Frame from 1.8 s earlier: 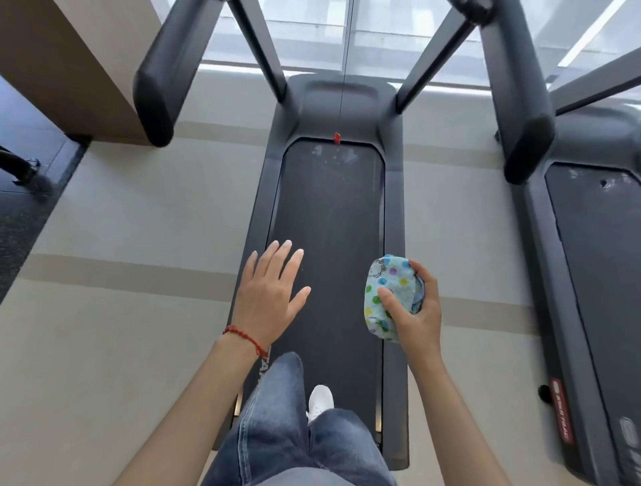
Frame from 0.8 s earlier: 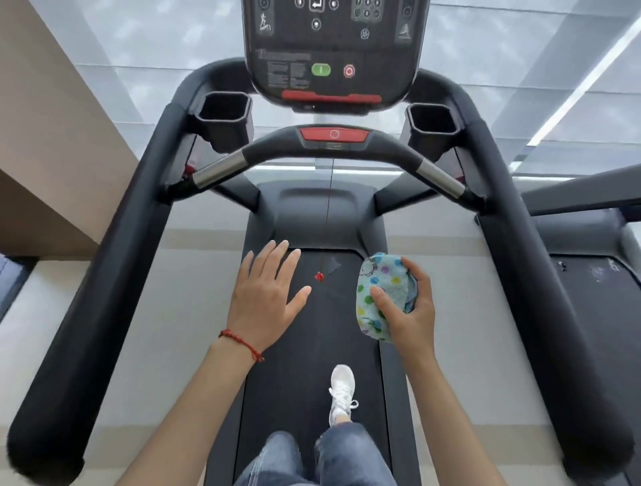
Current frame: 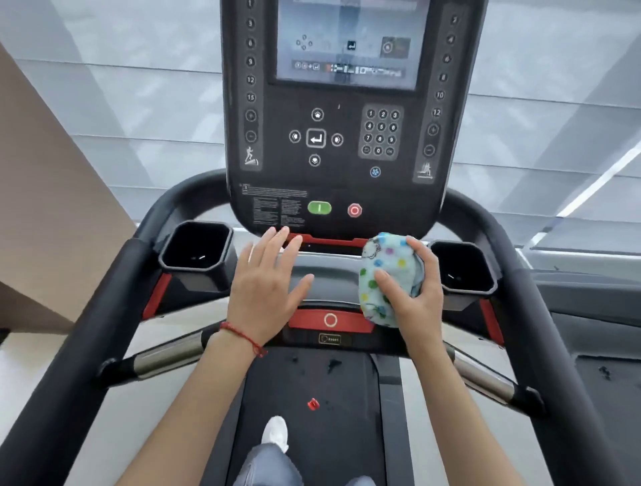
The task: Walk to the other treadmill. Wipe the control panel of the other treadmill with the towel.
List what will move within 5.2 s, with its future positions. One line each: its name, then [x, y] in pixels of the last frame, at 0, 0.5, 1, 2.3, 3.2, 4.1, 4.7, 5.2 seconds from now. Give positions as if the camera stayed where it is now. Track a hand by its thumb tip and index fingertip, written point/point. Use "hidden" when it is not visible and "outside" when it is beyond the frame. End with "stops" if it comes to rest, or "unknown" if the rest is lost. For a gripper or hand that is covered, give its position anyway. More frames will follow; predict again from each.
light blue polka-dot towel: [391, 278] [377, 120] [400, 36] [339, 1] [295, 28] [359, 52] [266, 20] [240, 12]
left hand: [307, 271]/[293, 240] [283, 148]/[275, 124] [285, 122]/[276, 93] [282, 126]/[277, 92] [283, 127]/[278, 95] [282, 128]/[278, 95] [259, 151]/[254, 121] [255, 161]/[250, 130]
right hand: [376, 275]/[402, 240] [363, 117]/[394, 87] [383, 36]/[417, 1] outside [275, 28]/outside [338, 46]/[368, 26] [250, 23]/outside [234, 31]/outside

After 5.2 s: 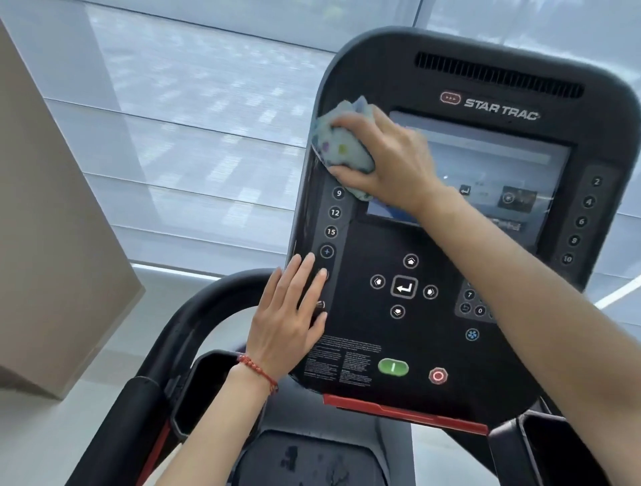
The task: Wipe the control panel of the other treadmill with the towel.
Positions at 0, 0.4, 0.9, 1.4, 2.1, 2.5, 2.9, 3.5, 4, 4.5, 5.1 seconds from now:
light blue polka-dot towel: [344, 145] [317, 245] [455, 262] [345, 265] [455, 310] [335, 320] [419, 332] [504, 346] [555, 307] [445, 270] [567, 300]
left hand: [320, 301]/[321, 264] [315, 322]/[311, 285] [317, 309]/[318, 273] [314, 311]/[309, 273] [312, 321]/[312, 283] [311, 324]/[308, 288] [337, 327]/[336, 292] [381, 321]/[381, 287] [383, 320]/[382, 287] [384, 320]/[384, 286] [446, 294]/[447, 258]
right hand: [330, 163]/[335, 120] [309, 258]/[312, 228] [435, 249]/[473, 241] [324, 262]/[353, 247] [433, 294]/[471, 291] [320, 319]/[344, 301] [400, 325]/[431, 312] [480, 332]/[515, 324] [541, 294]/[576, 287] [427, 267]/[457, 250] [543, 287]/[583, 279]

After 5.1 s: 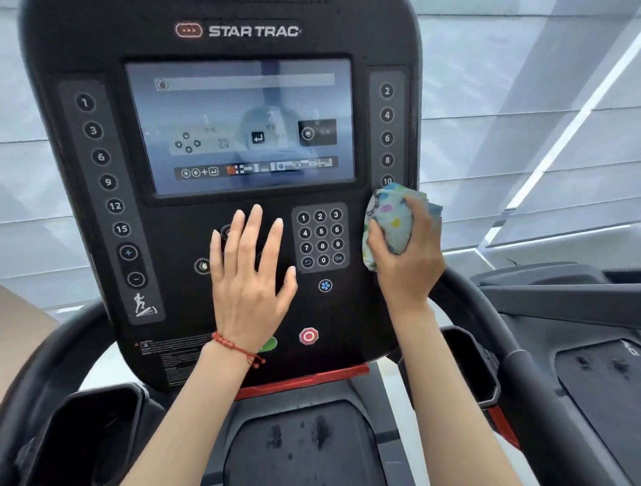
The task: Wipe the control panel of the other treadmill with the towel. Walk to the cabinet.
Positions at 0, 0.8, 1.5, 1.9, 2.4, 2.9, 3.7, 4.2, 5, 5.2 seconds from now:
light blue polka-dot towel: [398, 222] [398, 111] [380, 301] [394, 336] outside outside hidden hidden hidden hidden
left hand: [285, 254]/[271, 216] [287, 252]/[274, 215] [280, 293]/[272, 257] [294, 325]/[287, 286] [395, 416]/[405, 362] outside unknown
right hand: [374, 216]/[405, 196] [372, 107]/[403, 74] [356, 297]/[382, 278] [371, 326]/[399, 304] [510, 464]/[569, 461] outside unknown

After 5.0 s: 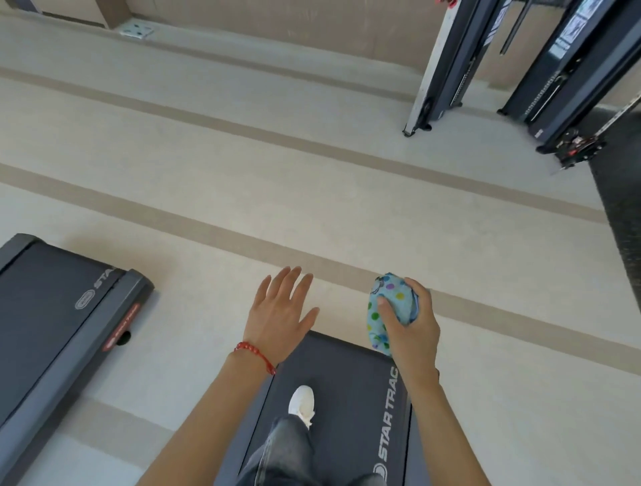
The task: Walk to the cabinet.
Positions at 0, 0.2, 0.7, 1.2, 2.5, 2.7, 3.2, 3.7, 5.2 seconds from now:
light blue polka-dot towel: [393, 311] [389, 259] [410, 175] [401, 137] [244, 63] [209, 63] [133, 44] [78, 21] outside
left hand: [313, 304]/[303, 283] [320, 252]/[311, 237] [350, 176]/[340, 168] [352, 134]/[342, 129] [225, 79]/[214, 82] [191, 79]/[180, 82] [116, 59]/[105, 64] [62, 37]/[52, 42] outside
right hand: [380, 295]/[400, 278] [378, 246]/[398, 230] [400, 167]/[416, 154] [392, 130]/[403, 120] [237, 62]/[236, 55] [202, 61]/[200, 56] [125, 44]/[124, 35] [71, 20]/[69, 14] outside

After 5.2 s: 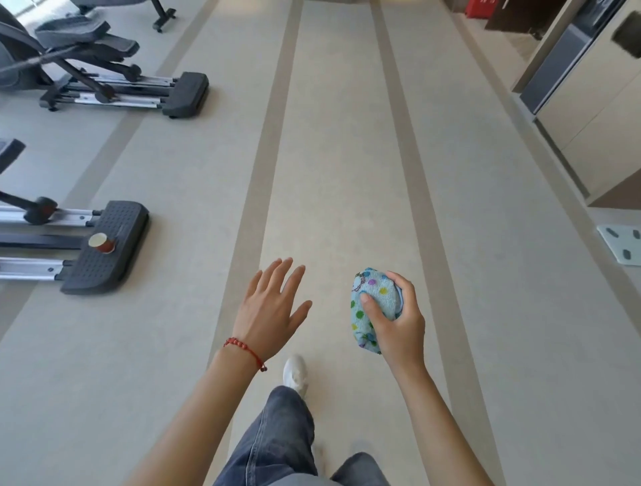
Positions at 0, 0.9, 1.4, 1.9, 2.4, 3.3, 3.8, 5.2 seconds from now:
light blue polka-dot towel: [377, 307] [379, 83] [379, 29] outside outside outside outside outside
left hand: [307, 298]/[296, 275] [339, 87]/[333, 85] [348, 34]/[341, 35] outside/[346, 1] outside outside outside outside
right hand: [363, 292]/[382, 274] [371, 77]/[382, 69] [373, 25]/[381, 18] outside outside outside outside outside

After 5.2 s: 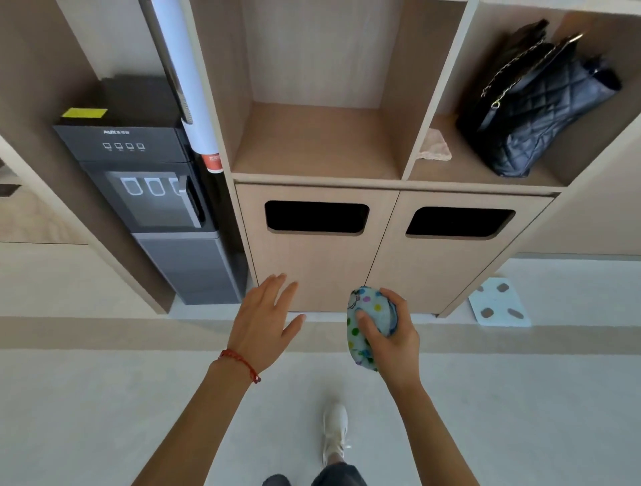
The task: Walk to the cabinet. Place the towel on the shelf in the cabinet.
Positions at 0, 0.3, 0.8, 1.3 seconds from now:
light blue polka-dot towel: [372, 325] [378, 239] [362, 168] [349, 146]
left hand: [305, 299]/[290, 294] [327, 228]/[312, 234] [323, 175]/[314, 172] [317, 154]/[309, 155]
right hand: [359, 312]/[377, 293] [367, 233]/[380, 214] [355, 162]/[365, 149] [342, 138]/[351, 131]

